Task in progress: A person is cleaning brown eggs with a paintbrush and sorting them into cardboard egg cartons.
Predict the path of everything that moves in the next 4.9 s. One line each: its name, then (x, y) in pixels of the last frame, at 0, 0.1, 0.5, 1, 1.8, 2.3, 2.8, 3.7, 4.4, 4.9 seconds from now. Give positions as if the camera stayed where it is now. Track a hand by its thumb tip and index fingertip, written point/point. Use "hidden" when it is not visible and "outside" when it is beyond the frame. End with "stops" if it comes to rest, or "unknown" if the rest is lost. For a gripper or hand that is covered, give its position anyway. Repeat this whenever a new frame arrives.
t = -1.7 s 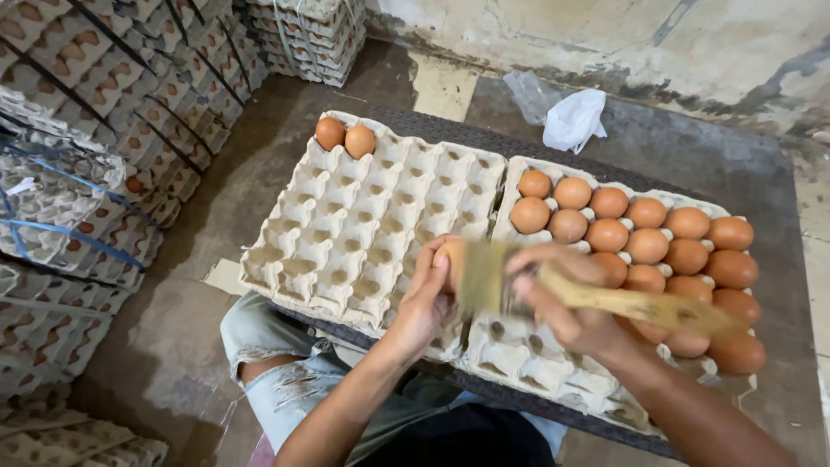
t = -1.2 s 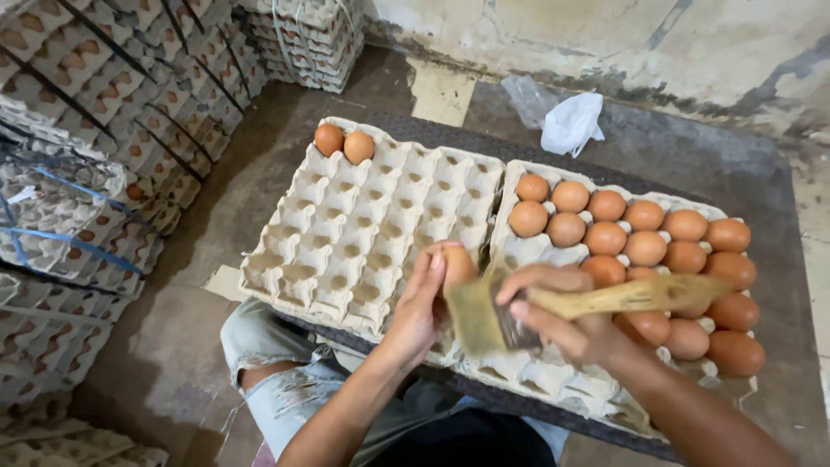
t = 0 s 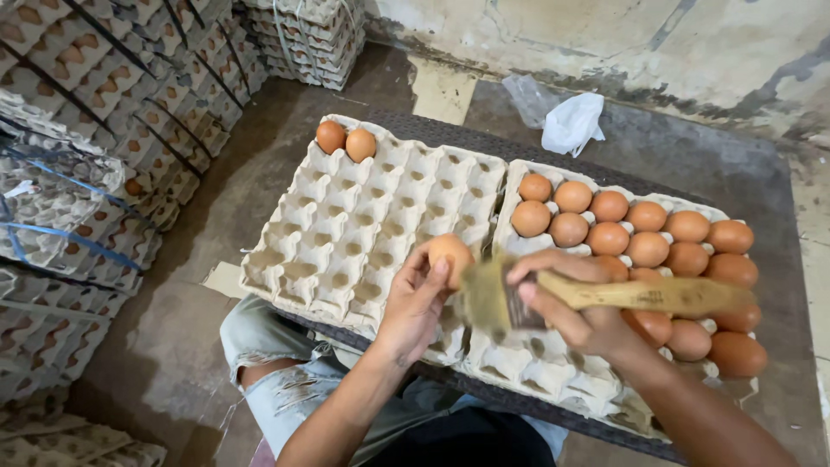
wooden-handled paintbrush: (577, 296) (582, 299) (584, 300) (583, 305) (520, 363) (522, 362) (523, 364) (527, 363) (595, 304) (586, 288)
light brown egg: (449, 258) (443, 259) (449, 265) (448, 259) (398, 164) (388, 148) (397, 150) (387, 154) stops
brown egg: (610, 269) (610, 269) (610, 269) (610, 269) (610, 269) (610, 269) (610, 269) (586, 204) (458, 260) (454, 261)
left hand: (442, 260)/(446, 241) (439, 260)/(435, 239) (444, 266)/(435, 246) (438, 259)/(450, 243) (420, 186)/(395, 144) (395, 165)/(386, 135) (420, 168)/(406, 126) (577, 223)/(585, 180) (444, 237)/(471, 231) (435, 245)/(460, 236)
right hand: (516, 299)/(503, 290) (514, 298)/(503, 291) (524, 283)/(513, 275) (519, 308)/(505, 301) (483, 333)/(462, 324) (486, 331)/(460, 323) (486, 331)/(458, 323) (485, 333)/(463, 321) (522, 291)/(518, 271) (497, 312)/(491, 297)

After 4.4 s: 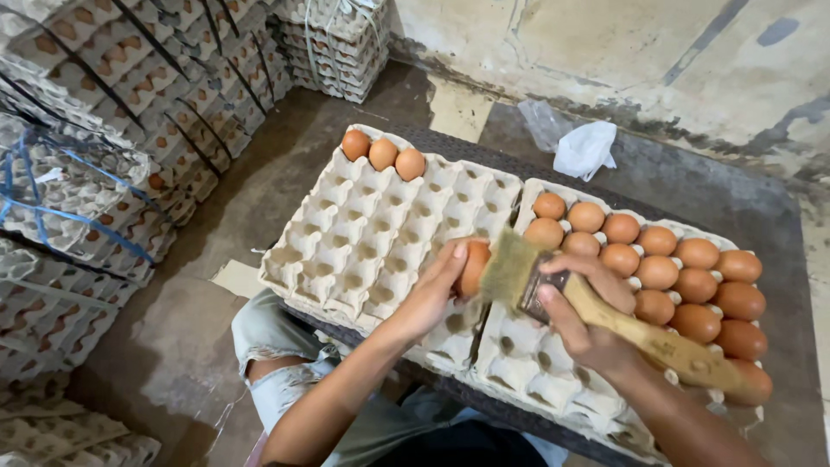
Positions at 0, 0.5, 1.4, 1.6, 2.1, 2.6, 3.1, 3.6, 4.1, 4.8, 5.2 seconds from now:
wooden-handled paintbrush: (607, 317) (599, 301) (615, 295) (616, 300) (615, 294) (602, 302) (595, 316) (594, 323) (600, 319) (608, 308) (601, 318)
brown egg: (473, 267) (469, 269) (474, 275) (471, 276) (466, 276) (472, 276) (469, 287) (472, 280) (466, 282) (466, 269) (467, 266)
left hand: (461, 244)/(487, 241) (451, 252)/(475, 245) (472, 269)/(479, 245) (470, 269)/(476, 249) (472, 276)/(469, 251) (457, 257)/(483, 254) (471, 268)/(497, 265) (463, 267)/(490, 262) (464, 268)/(476, 253) (458, 264)/(468, 246) (468, 269)/(462, 239)
right hand: (536, 300)/(533, 281) (511, 318)/(505, 303) (549, 283)/(542, 264) (545, 280)/(540, 260) (531, 300)/(522, 284) (522, 319)/(511, 305) (532, 309)/(519, 293) (537, 299)/(529, 280) (529, 313)/(518, 299) (544, 301)/(532, 287) (535, 311)/(525, 299)

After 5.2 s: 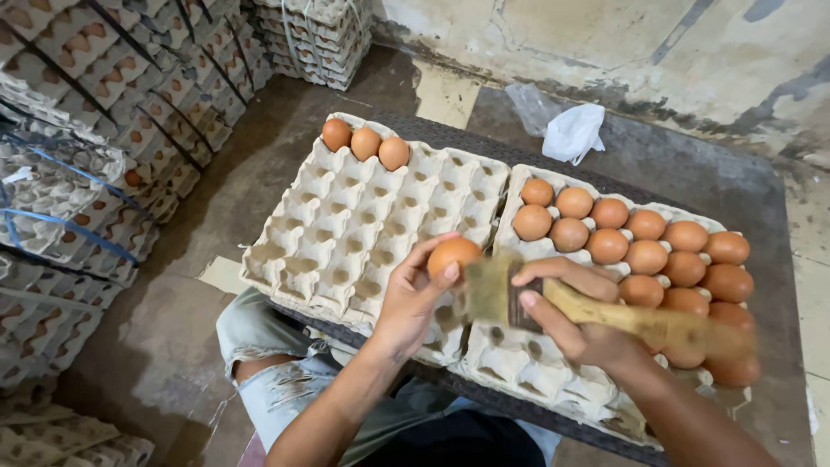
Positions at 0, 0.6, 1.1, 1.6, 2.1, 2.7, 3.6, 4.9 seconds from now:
wooden-handled paintbrush: (590, 311) (588, 314) (584, 310) (598, 304) (594, 313) (602, 307) (587, 324) (523, 365)
brown egg: (454, 259) (449, 255) (447, 259) (446, 264) (448, 279) (458, 269) (450, 263) (425, 161)
left hand: (456, 262)/(449, 231) (441, 257)/(442, 233) (453, 267)/(430, 237) (430, 254)/(446, 238) (453, 265)/(463, 248) (473, 278)/(467, 233) (453, 269)/(456, 240) (440, 171)/(435, 144)
right hand: (523, 305)/(514, 293) (514, 308)/(504, 300) (519, 299)/(510, 287) (533, 301)/(521, 291) (527, 311)/(514, 299) (536, 293)/(528, 278) (523, 304)/(515, 293) (486, 333)/(462, 323)

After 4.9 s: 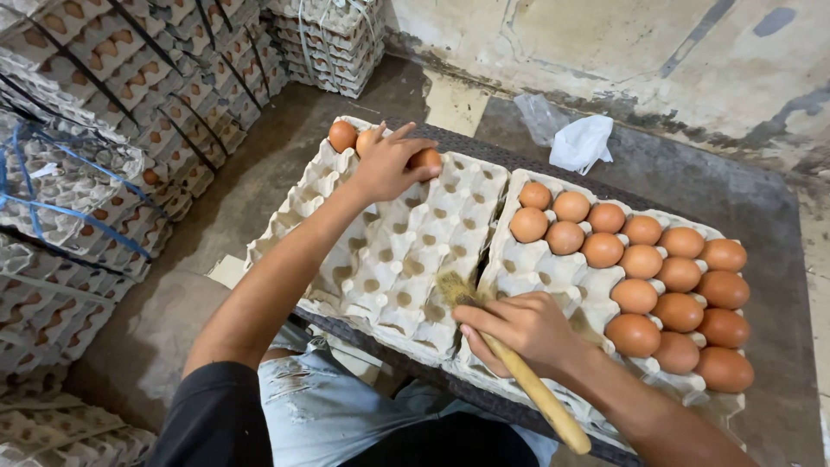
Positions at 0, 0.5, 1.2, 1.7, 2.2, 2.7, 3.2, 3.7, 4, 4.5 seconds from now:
wooden-handled paintbrush: (508, 358) (507, 359) (511, 379) (523, 357) (564, 304) (571, 307) (562, 313) (578, 303) (570, 304) (559, 305)
large brown egg: (633, 335) (633, 335) (636, 335) (592, 207) (433, 257) (440, 262) (440, 262) (440, 258) stops
left hand: (439, 173)/(435, 147) (443, 170)/(441, 144) (622, 356)/(647, 327) (587, 227)/(610, 195) (436, 240)/(447, 233) (428, 238)/(453, 231) (428, 240)/(449, 238) (442, 249)/(456, 227) (428, 243)/(453, 230) (445, 255)/(451, 233)
right hand: (474, 326)/(451, 316) (474, 326)/(448, 317) (467, 328)/(451, 318) (475, 319)/(463, 311) (504, 292)/(511, 262) (500, 295)/(499, 278) (498, 302)/(493, 281) (511, 289)/(508, 266) (514, 284)/(510, 264) (507, 285)/(493, 253)

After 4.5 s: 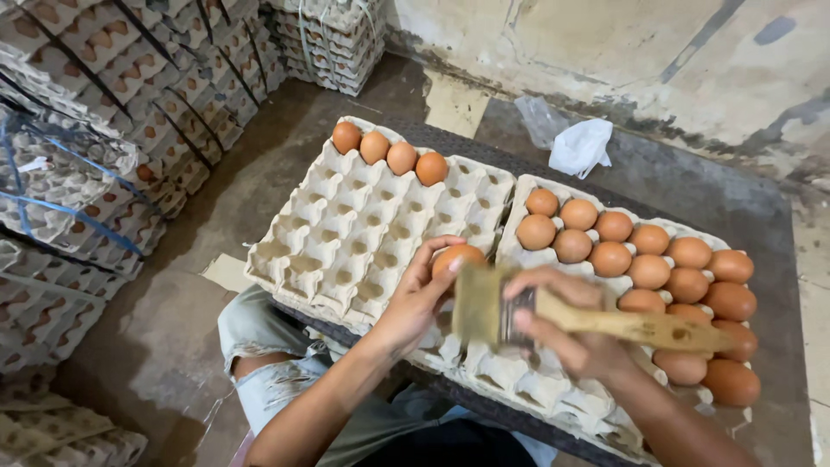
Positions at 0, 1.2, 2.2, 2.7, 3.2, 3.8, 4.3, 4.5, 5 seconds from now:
wooden-handled paintbrush: (578, 320) (584, 309) (609, 296) (602, 304) (597, 312) (598, 322) (565, 346) (540, 360) (541, 357)
large brown egg: (458, 266) (457, 270) (461, 275) (454, 270) (453, 257) (456, 261) (449, 247) (456, 187) (465, 177)
left hand: (457, 264)/(462, 241) (453, 255)/(474, 245) (452, 262)/(473, 251) (451, 261)/(466, 245) (454, 262)/(449, 233) (453, 262)/(450, 237) (451, 249)/(447, 226) (479, 207)/(458, 166) (479, 192)/(466, 163)
right hand: (524, 298)/(509, 265) (527, 302)/(516, 277) (536, 292)/(529, 268) (532, 296)/(526, 274) (530, 299)/(525, 276) (530, 316)/(521, 296) (501, 338)/(493, 321) (482, 337)/(474, 323) (487, 338)/(469, 324)

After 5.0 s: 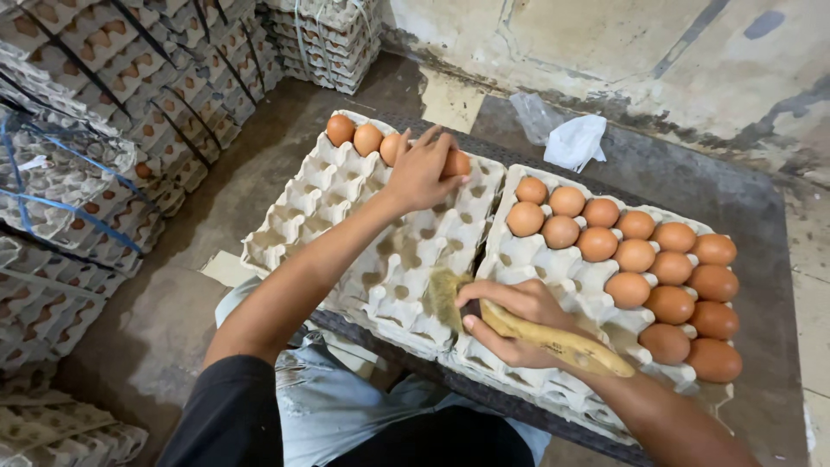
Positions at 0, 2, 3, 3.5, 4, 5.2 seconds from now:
wooden-handled paintbrush: (521, 330) (510, 367) (559, 300) (555, 305) (578, 292) (576, 293)
pale pinkish-brown egg: (665, 342) (696, 334) (453, 226) (452, 232) (458, 241) (447, 228)
left hand: (467, 180)/(454, 152) (676, 331)/(685, 325) (453, 211)/(485, 215) (446, 213)/(473, 216) (447, 222)/(473, 220) (458, 235)/(457, 205)
right hand: (470, 313)/(452, 299) (461, 333)/(455, 330) (503, 278)/(500, 263) (500, 281)/(495, 267) (523, 256)/(519, 232) (514, 269)/(510, 250)

